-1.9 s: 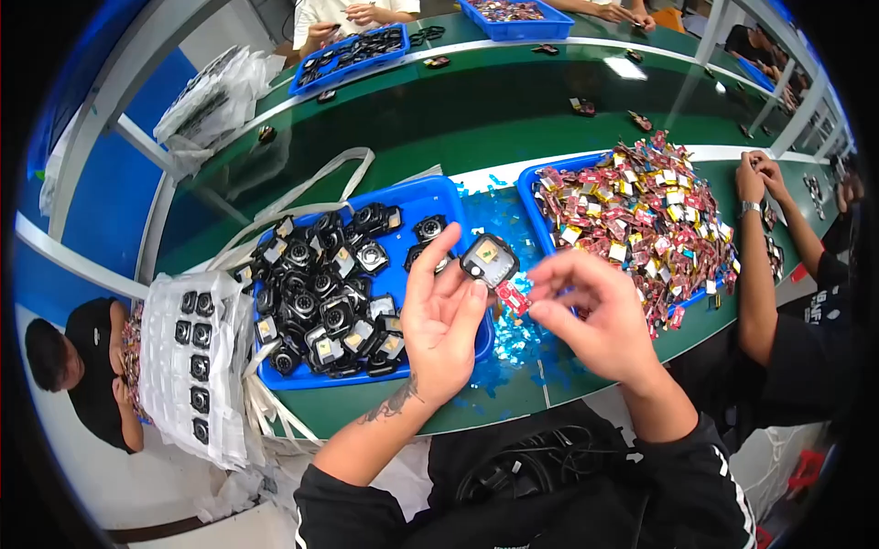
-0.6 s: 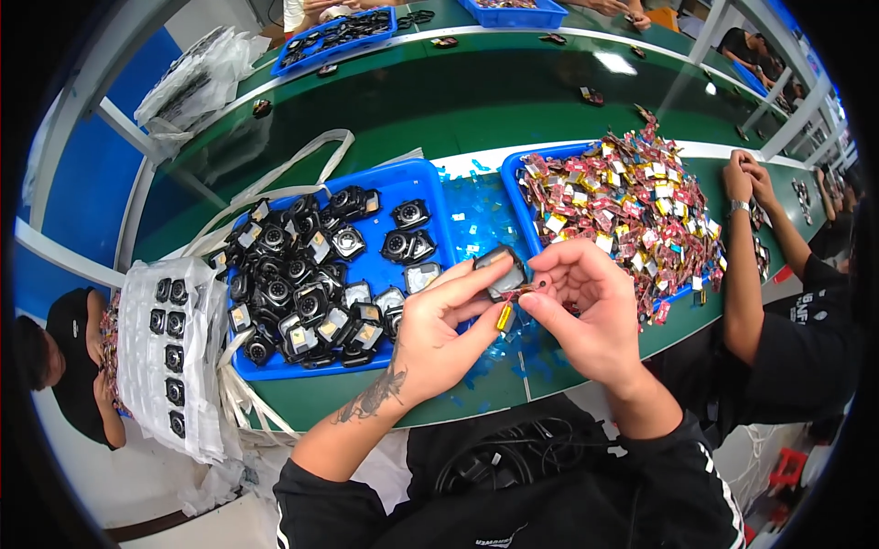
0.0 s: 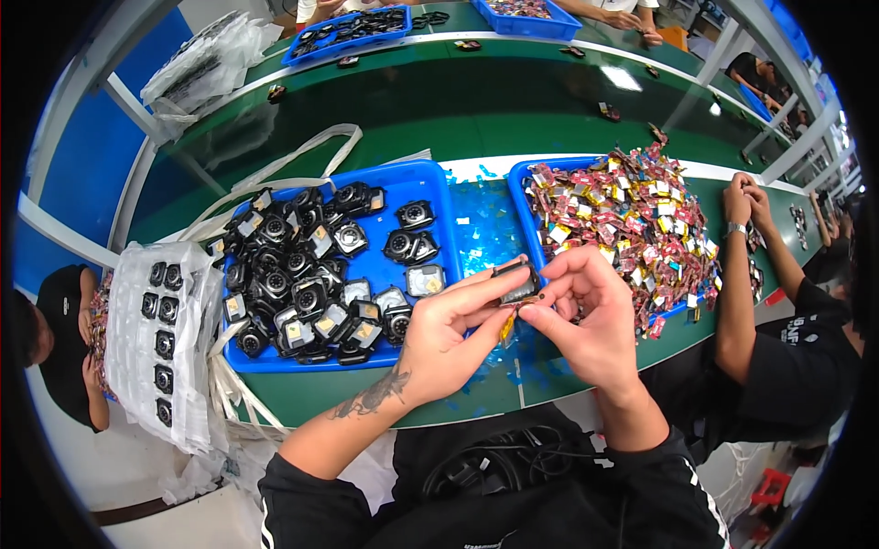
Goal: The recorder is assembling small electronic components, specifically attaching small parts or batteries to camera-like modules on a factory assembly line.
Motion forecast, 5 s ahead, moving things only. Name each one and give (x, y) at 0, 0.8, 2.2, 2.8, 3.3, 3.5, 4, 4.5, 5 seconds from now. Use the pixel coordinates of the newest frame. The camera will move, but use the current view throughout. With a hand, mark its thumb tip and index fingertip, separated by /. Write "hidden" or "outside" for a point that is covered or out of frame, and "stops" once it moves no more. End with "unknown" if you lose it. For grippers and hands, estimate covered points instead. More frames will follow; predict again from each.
black watch-style housing: (516, 280) (518, 279) (510, 130) stops
red circuit board with battery: (516, 309) (521, 299) (499, 126) stops
black watch-style housing: (415, 213) (415, 213) (410, 211) (484, 302) (470, 268) (476, 286) (468, 286) (552, 256) (624, 229)
red circuit board with battery: hidden hidden hidden hidden (637, 204) (644, 209) (661, 187) (641, 254) (627, 252)
left hand: (505, 314)/(520, 271) (499, 308)/(478, 236) (530, 348)/(557, 329) (465, 272)/(490, 271) (469, 271)/(471, 246) (467, 278)/(477, 274) (472, 281)/(480, 275) (567, 315)/(567, 268) (620, 267)/(609, 258)
right hand: (525, 309)/(548, 274) (512, 303)/(521, 255) (438, 225)/(425, 202) (513, 285)/(501, 241) (648, 210)/(649, 199) (657, 219)/(650, 209) (667, 202)/(666, 188) (650, 252)/(644, 237) (643, 257)/(639, 242)

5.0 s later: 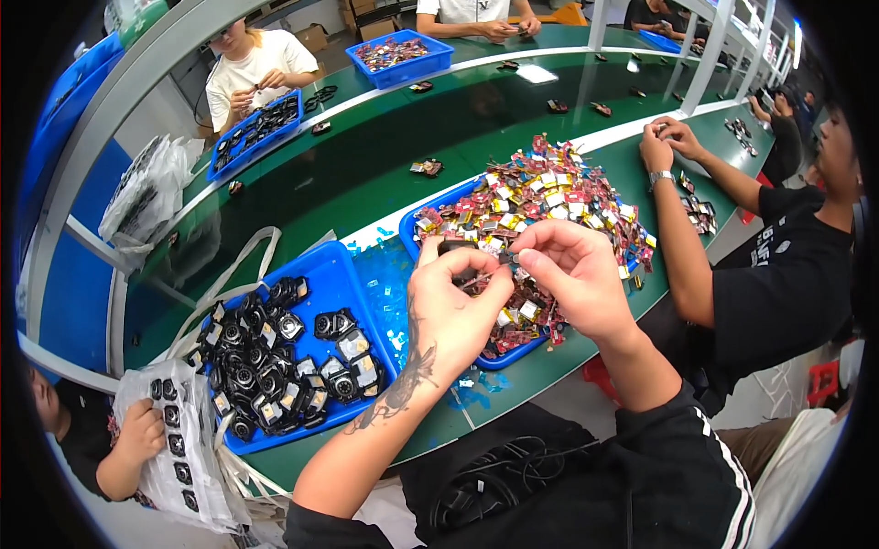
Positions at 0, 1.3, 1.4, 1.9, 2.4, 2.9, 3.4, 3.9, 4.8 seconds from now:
black watch-style housing: (457, 253) (357, 322) (343, 337) (360, 331) (376, 317) (392, 304) (389, 316) (387, 324) (371, 314)
red circuit board with battery: (505, 261) hidden hidden hidden hidden (419, 328) (381, 336) (399, 346) (400, 338)
left hand: (505, 277)/(494, 272) (388, 323)/(380, 318) (376, 339)/(368, 337) (383, 338)/(385, 325) (352, 320)/(345, 301) (383, 306)/(379, 284) (392, 343)/(385, 293) (395, 348)/(389, 300) (384, 343)/(389, 312)
right hand: (520, 260)/(514, 247) (428, 303)/(419, 293) (392, 320)/(379, 303) (400, 320)/(392, 310) (411, 338)/(406, 327) (430, 335)/(417, 321) (395, 335)/(396, 328) (402, 340)/(407, 330) (413, 343)/(410, 323)

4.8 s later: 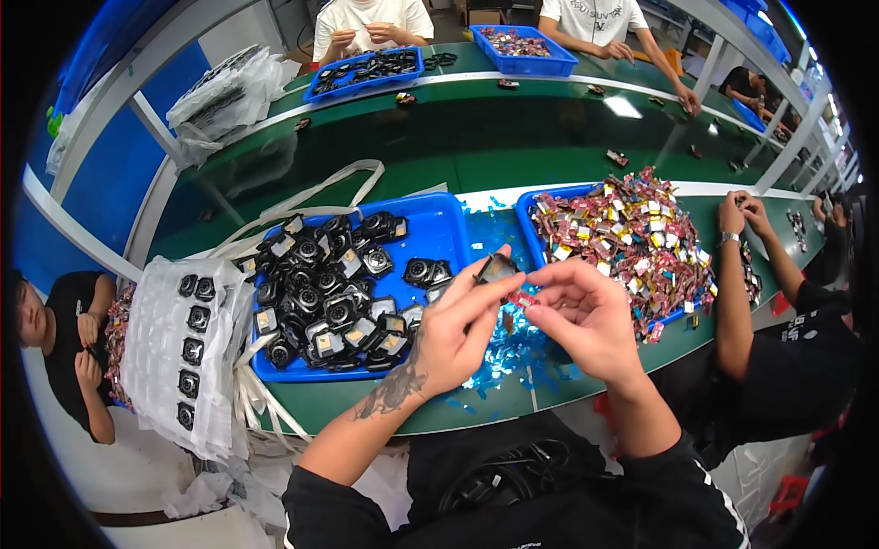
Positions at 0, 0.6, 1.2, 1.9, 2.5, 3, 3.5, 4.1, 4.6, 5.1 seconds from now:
black watch-style housing: (496, 272) (502, 293) (505, 298) (502, 285) (511, 274) (505, 215) (494, 169) (519, 163) stops
red circuit board with battery: (518, 302) (509, 307) (501, 297) (490, 292) (501, 281) (496, 214) (480, 166) (509, 159) stops
black watch-style housing: hidden hidden hidden hidden hidden hidden hidden hidden (385, 252) (481, 283)
left hand: (497, 304)/(516, 275) (509, 320)/(518, 304) (515, 314)/(523, 291) (503, 306)/(506, 256) (513, 288)/(509, 252) (482, 260)/(472, 220) outside outside (323, 29)/(315, 5) (458, 277)/(420, 246)
right hand: (530, 310)/(532, 291) (544, 307)/(544, 305) (527, 305)/(535, 288) (522, 295)/(529, 259) (524, 286)/(524, 252) (516, 215)/(514, 188) (489, 175)/(506, 168) (411, 275)/(395, 245) (391, 276)/(380, 249) (496, 271)/(506, 278)

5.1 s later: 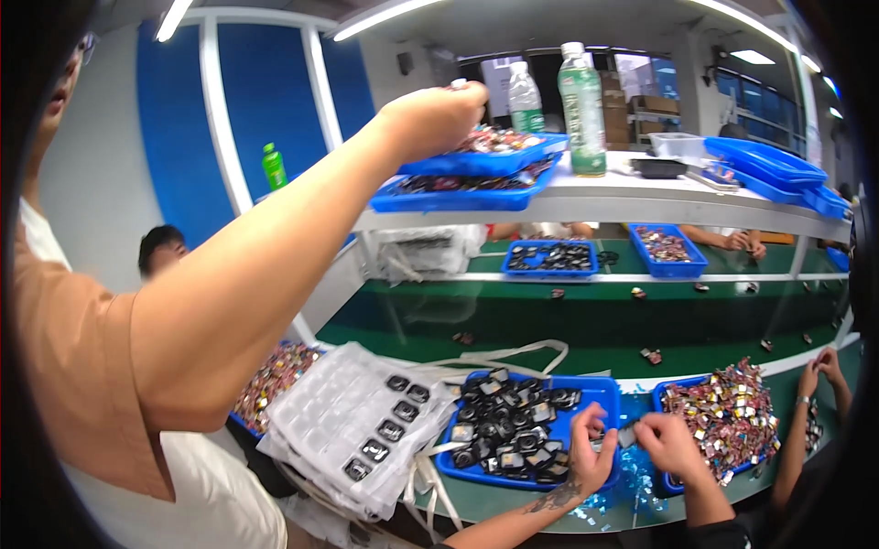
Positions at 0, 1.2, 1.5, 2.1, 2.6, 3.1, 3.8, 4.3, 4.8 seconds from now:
black watch-style housing: (625, 436) (612, 442) (621, 435) (636, 454) (626, 440) (635, 454) (629, 435) (638, 431) (638, 433)
red circuit board with battery: hidden (741, 424) (685, 442) (654, 460) (641, 455) (650, 456) (632, 453) stops
left hand: (613, 431)/(596, 408) (621, 445)/(619, 433) (625, 443)/(628, 422) (643, 453)/(647, 444) (638, 439)/(645, 423) (637, 432)/(642, 410) (625, 446)/(630, 430) (629, 446)/(636, 423) (628, 453)/(634, 430)
right hand: (637, 430)/(640, 436) (740, 430)/(741, 428) (691, 440)/(693, 436) (658, 459)/(665, 454) (650, 448)/(654, 447) (652, 457)/(656, 452) (639, 446)/(642, 439) stops

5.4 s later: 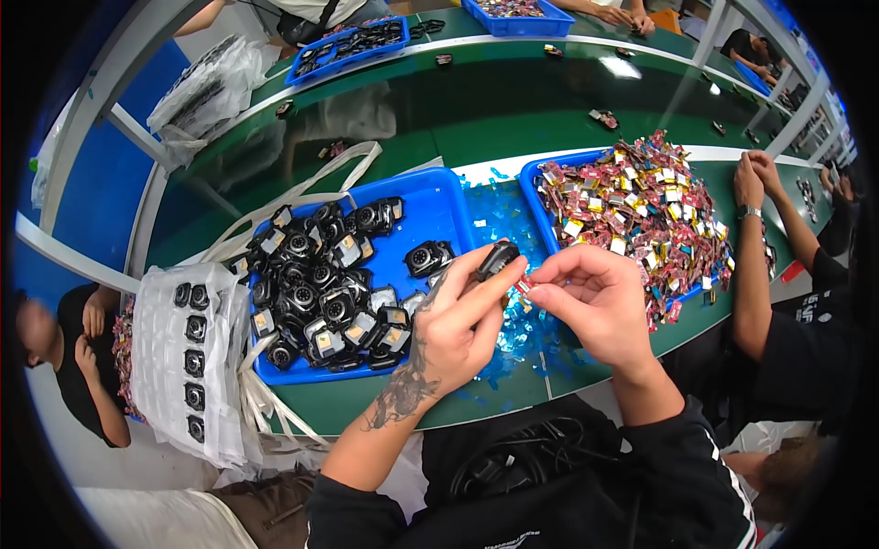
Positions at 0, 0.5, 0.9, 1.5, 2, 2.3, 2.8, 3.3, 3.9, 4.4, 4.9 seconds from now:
black watch-style housing: (496, 261) (506, 281) (509, 267) (514, 275) (504, 273) (506, 283) (480, 238) (481, 142) (517, 133) stops
red circuit board with battery: (522, 288) (516, 299) (514, 285) (507, 287) (496, 285) (494, 295) (465, 254) (467, 142) (506, 130) stops
black watch-style housing: hidden hidden hidden hidden hidden hidden hidden hidden hidden (466, 275) (441, 283)
left hand: (501, 293)/(513, 262) (519, 311)/(521, 292) (515, 301)/(519, 266) (513, 300)/(515, 254) (510, 300)/(504, 253) (506, 302)/(494, 257) (494, 264)/(477, 213) (528, 305)/(532, 266) (449, 302)/(386, 262) (473, 284)/(486, 265) (457, 282)/(451, 257)
right hand: (533, 290)/(534, 277) (541, 298)/(544, 277) (537, 284)/(550, 267) (532, 280)/(550, 272) (523, 287)/(533, 252) (516, 288)/(521, 250) (508, 260)/(498, 222) (487, 147)/(494, 130) (375, 240)/(370, 204) (484, 279)/(500, 306) (633, 187)/(640, 183)

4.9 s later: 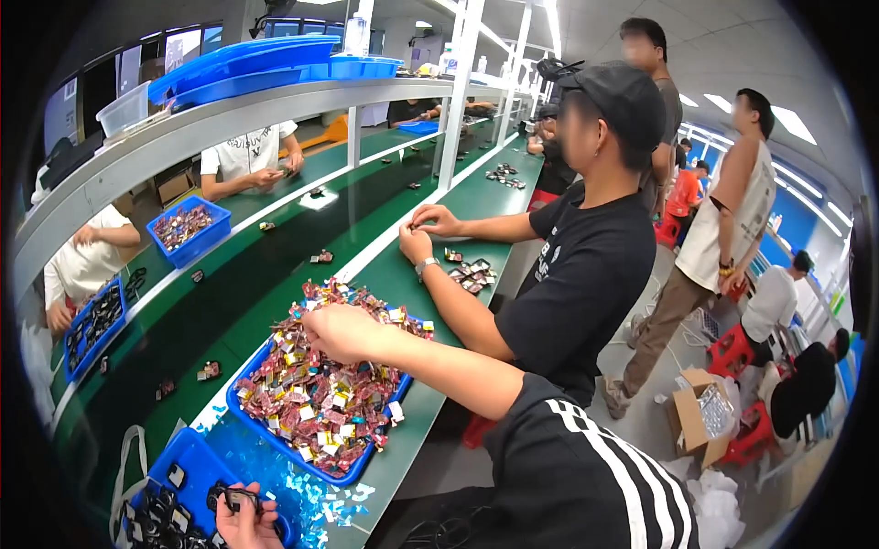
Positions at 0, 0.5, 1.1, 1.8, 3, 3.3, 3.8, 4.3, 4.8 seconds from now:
black watch-style housing: (240, 500) (246, 487) (259, 483) (254, 478) (260, 465) (260, 463) (270, 472) (249, 469) (275, 486)
red circuit board with battery: (302, 323) (313, 359) (283, 481) (270, 474) (280, 480) (278, 483) (281, 492) (279, 486) (302, 488)
left hand: (247, 494)/(235, 478) (263, 490)/(261, 475) (299, 492)/(291, 485) (273, 483)/(285, 476) (268, 484)/(255, 453) (274, 487)/(255, 454) (274, 492)/(257, 459) (269, 491)/(252, 464) (292, 495)/(282, 483)
right hand: (319, 340)/(324, 331) (320, 360)/(321, 353) (271, 483)/(274, 471) (294, 465)/(265, 456) (276, 478)/(266, 468) (272, 474)/(271, 468) (280, 482)/(286, 456) (296, 482)/(278, 476) (304, 477)/(299, 470)

